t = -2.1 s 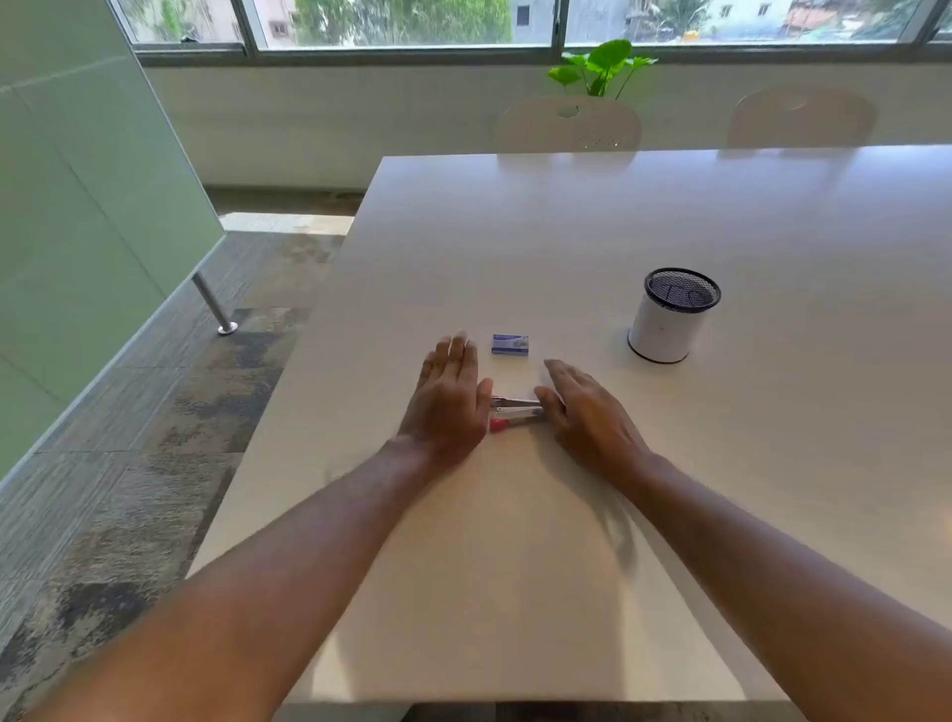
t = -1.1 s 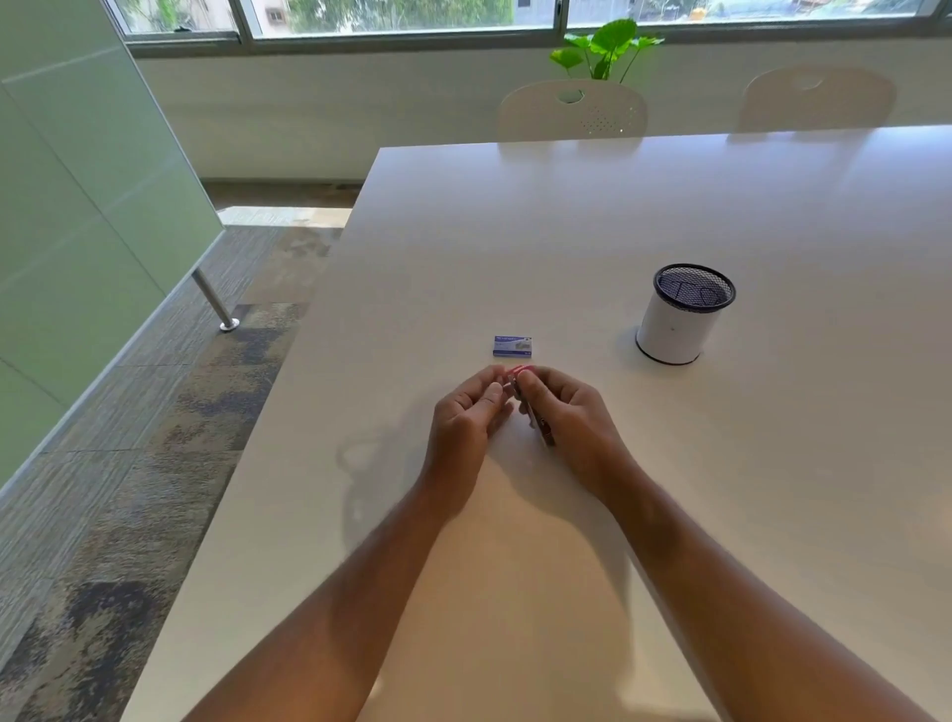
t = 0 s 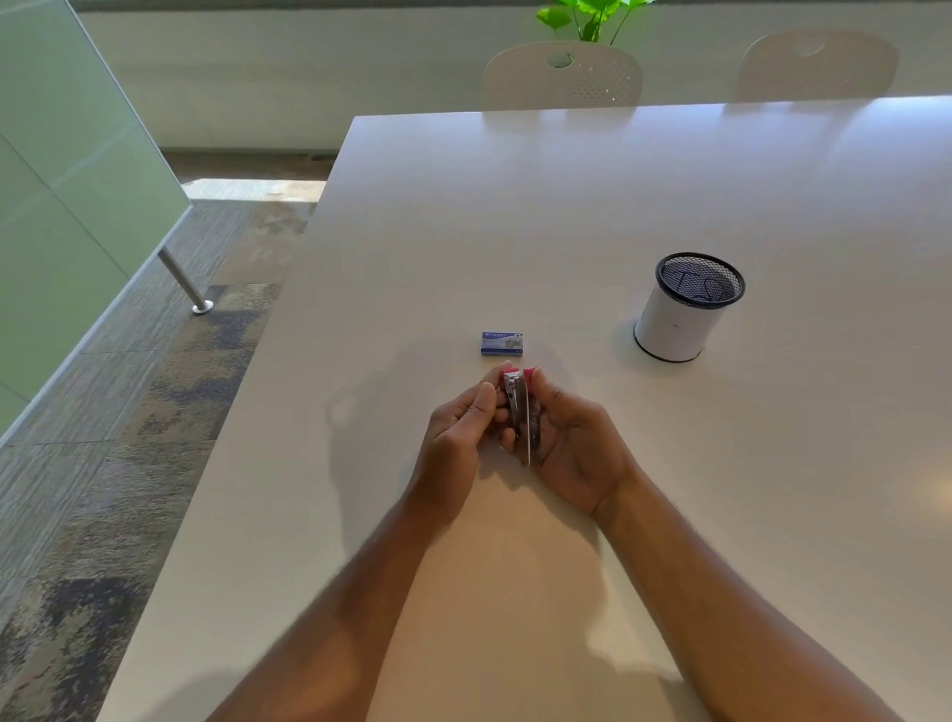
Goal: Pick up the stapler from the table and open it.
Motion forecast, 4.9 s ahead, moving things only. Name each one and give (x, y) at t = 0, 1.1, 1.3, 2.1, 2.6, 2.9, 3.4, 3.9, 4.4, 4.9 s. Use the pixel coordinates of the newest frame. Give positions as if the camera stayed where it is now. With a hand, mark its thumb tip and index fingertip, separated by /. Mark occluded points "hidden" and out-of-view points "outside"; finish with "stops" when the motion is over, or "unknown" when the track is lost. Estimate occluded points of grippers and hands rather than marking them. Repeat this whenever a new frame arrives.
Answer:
metal stapler with pink tips: (521, 414) (519, 420) (520, 423) (511, 424) (507, 426) (511, 430) (510, 430) (510, 423) (492, 422) (492, 445)
left hand: (494, 386)/(525, 370) (476, 374)/(518, 368) (484, 383)/(517, 375) (496, 395)/(504, 387) (497, 399)/(507, 390) (501, 401)/(513, 399) (500, 400)/(515, 406) (490, 395)/(500, 387) (466, 385)/(478, 361) (477, 390)/(493, 369)
right hand: (527, 374)/(491, 385) (525, 383)/(490, 391) (525, 386)/(490, 392) (514, 399)/(497, 389) (516, 408)/(502, 384) (518, 407)/(504, 388) (517, 406)/(503, 393) (529, 395)/(526, 372) (529, 466)/(529, 458) (506, 448)/(499, 438)

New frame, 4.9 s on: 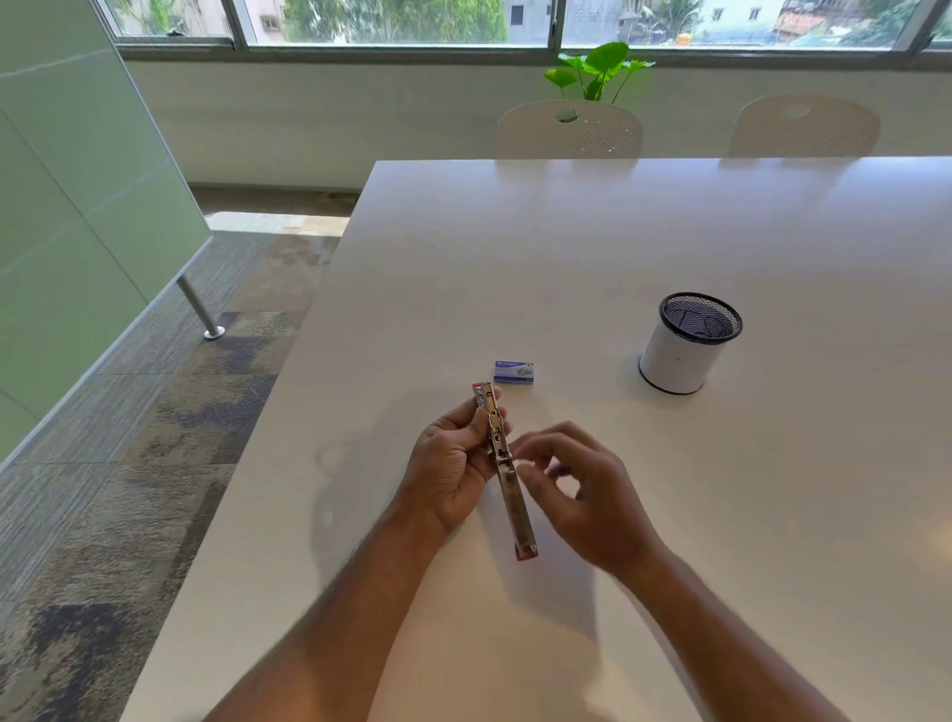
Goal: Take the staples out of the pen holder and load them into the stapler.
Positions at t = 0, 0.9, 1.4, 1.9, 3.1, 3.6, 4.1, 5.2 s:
metal stapler with pink tips: (504, 467) (511, 480) (510, 478) (518, 471) (484, 468) (495, 483) (496, 481) (491, 439)
left hand: (492, 414)/(507, 394) (500, 422)/(520, 404) (499, 425)/(518, 403) (513, 432)/(527, 408) (506, 430)/(507, 413) (515, 435)/(524, 427) (526, 438)/(538, 434) (494, 446)/(516, 414)
right hand: (519, 468)/(513, 459) (519, 425)/(501, 418) (522, 455)/(521, 441) (533, 440)/(531, 431) (539, 442)/(522, 437) (526, 446)/(501, 447) (528, 443)/(503, 443) (536, 441)/(518, 439)

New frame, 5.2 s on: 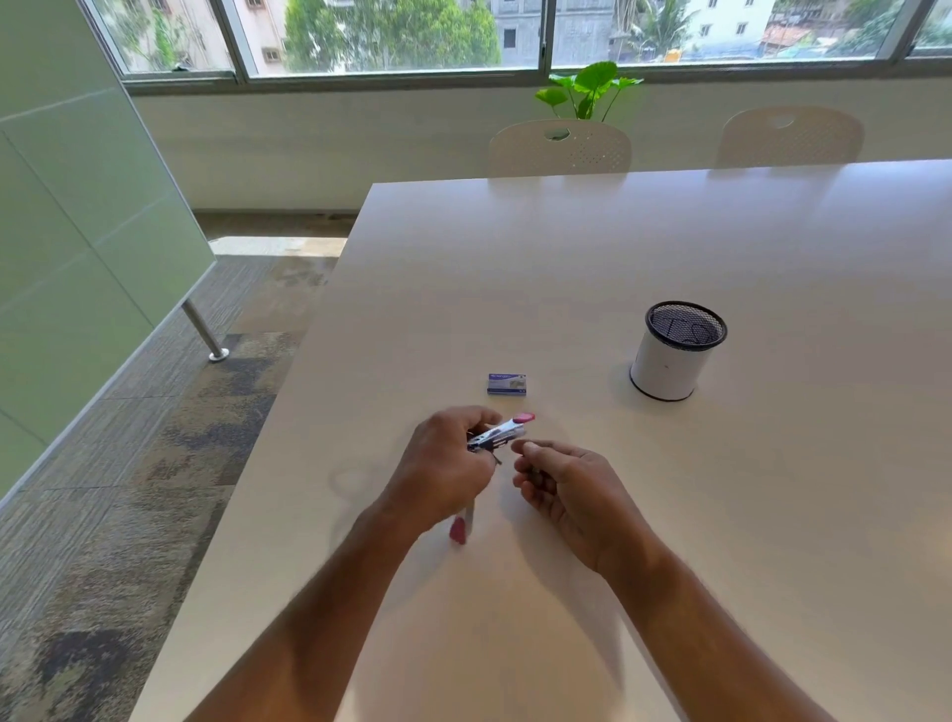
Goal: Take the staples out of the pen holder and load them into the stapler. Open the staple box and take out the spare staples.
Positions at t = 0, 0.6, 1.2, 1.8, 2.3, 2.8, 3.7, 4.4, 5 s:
metal stapler with pink tips: (483, 450) (498, 471) (487, 456) (504, 448) (514, 452) (525, 460) (514, 460) stops
left hand: (486, 457)/(507, 424) (500, 449)/(511, 435) (473, 418)/(479, 413) (464, 452)/(464, 428) (472, 456)/(476, 444) (470, 461)/(483, 452) (470, 411)/(477, 409) (483, 381)/(474, 386) (480, 384)/(476, 391)
right hand: (527, 450)/(509, 449) (518, 440)/(506, 449) (497, 469)/(499, 475) (548, 451)/(543, 456) (566, 429)/(556, 427) (692, 306)/(669, 298) (527, 381)/(526, 365) (514, 396)/(508, 377) (509, 390)/(511, 369)

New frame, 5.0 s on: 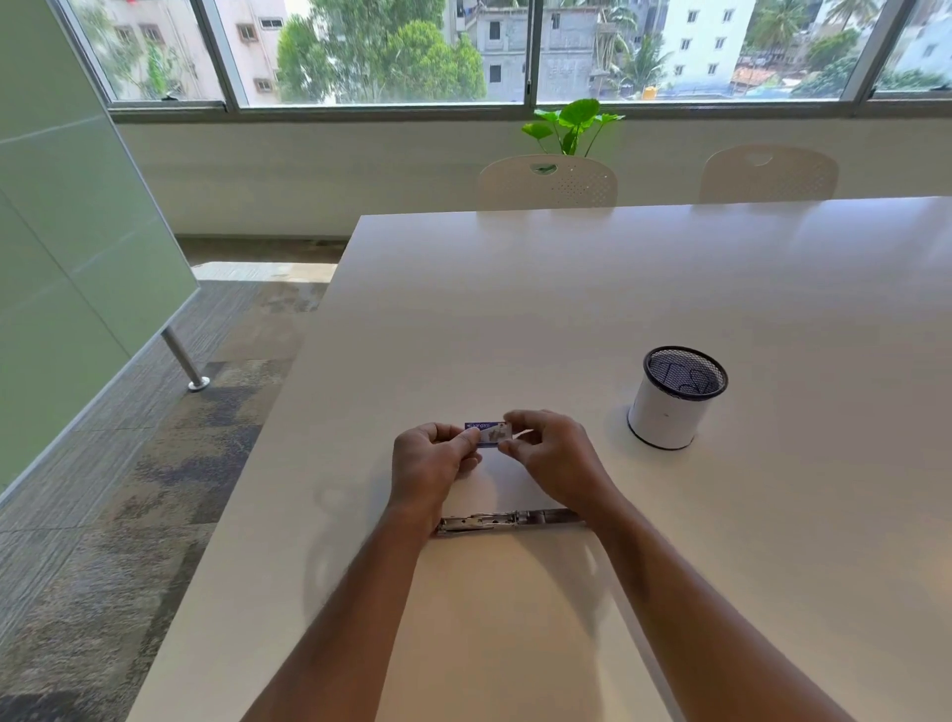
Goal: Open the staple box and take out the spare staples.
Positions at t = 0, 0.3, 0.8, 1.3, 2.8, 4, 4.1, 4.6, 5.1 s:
short silver strip of staples: hidden hidden hidden hidden (538, 422) (504, 434) (504, 434) (532, 468) (528, 471)
left hand: (473, 434)/(468, 441) (468, 433)/(470, 440) (467, 433)/(469, 439) (467, 431)/(469, 439) (471, 435)/(466, 449) (494, 434)/(498, 443) (491, 432)/(497, 441) (473, 428)/(476, 431) (487, 426)/(490, 432)
right hand: (504, 440)/(505, 417) (508, 432)/(507, 420) (525, 436)/(508, 437) (523, 430)/(502, 430) (539, 428)/(536, 434) (517, 433)/(510, 427) (518, 434)/(512, 428) (542, 456)/(532, 456) (507, 433)/(499, 434)

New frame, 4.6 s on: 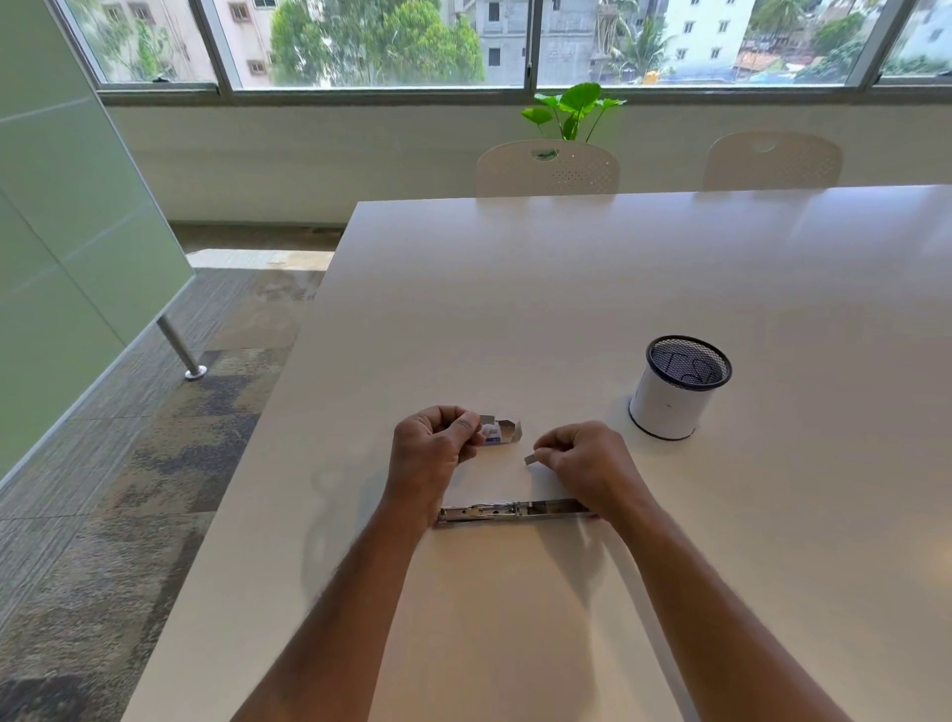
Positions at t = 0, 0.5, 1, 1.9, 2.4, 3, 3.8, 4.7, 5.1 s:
left hand: (473, 419)/(477, 421) (487, 417)/(491, 422) (467, 428)/(468, 408) (468, 443)/(469, 408) (470, 440)/(471, 408) (475, 439)/(475, 404) (480, 436)/(476, 402) (474, 436)/(486, 410) (448, 438)/(445, 413)
right hand: (543, 447)/(533, 446) (507, 424)/(500, 424) (520, 419)/(513, 420) (524, 432)/(500, 425) (517, 419)/(509, 407) (518, 414)/(508, 405) (511, 417)/(511, 409) (512, 416)/(504, 407) (493, 471)/(490, 459)

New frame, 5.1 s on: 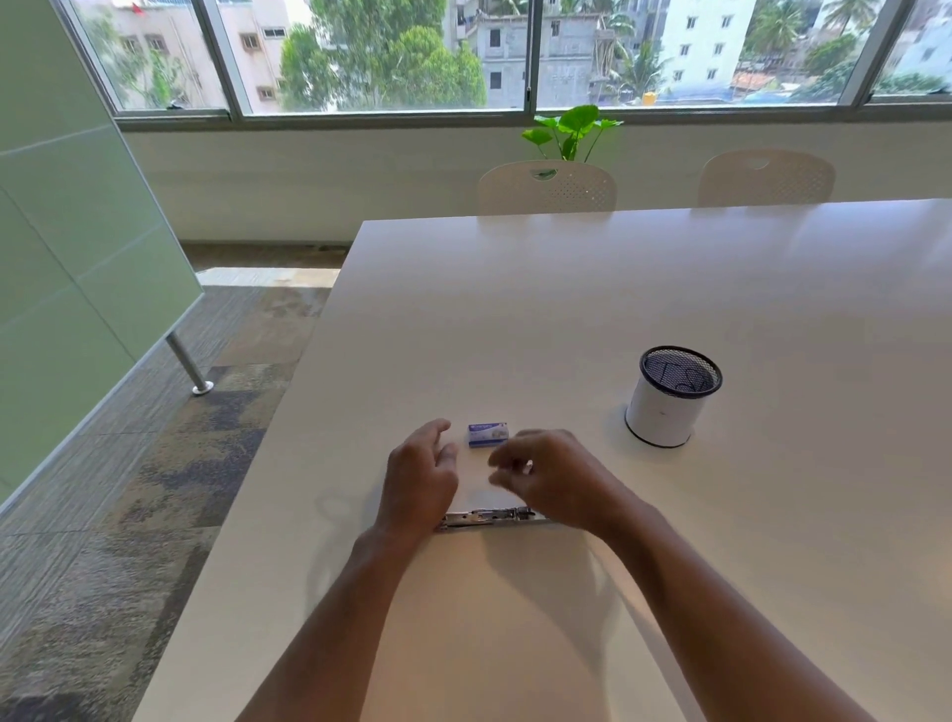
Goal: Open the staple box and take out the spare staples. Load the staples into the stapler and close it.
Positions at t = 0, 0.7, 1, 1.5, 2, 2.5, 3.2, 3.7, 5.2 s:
metal stapler with pink tips: (506, 517) (496, 488) (499, 491) (497, 519) stops
left hand: (450, 446)/(446, 422) (434, 483)/(432, 462) (490, 485)/(507, 471) (483, 480)/(498, 468) (486, 483)/(499, 473) (486, 487)/(497, 470) (489, 485)/(498, 470) (486, 485)/(495, 468) (481, 482)/(489, 465)
right hand: (492, 477)/(490, 465) (498, 495)/(505, 495) (498, 487)/(505, 488) (521, 450)/(496, 418) (511, 460)/(487, 436) (518, 472)/(495, 467) (517, 449)/(491, 436) (517, 472)/(488, 454) (515, 507)/(490, 477)

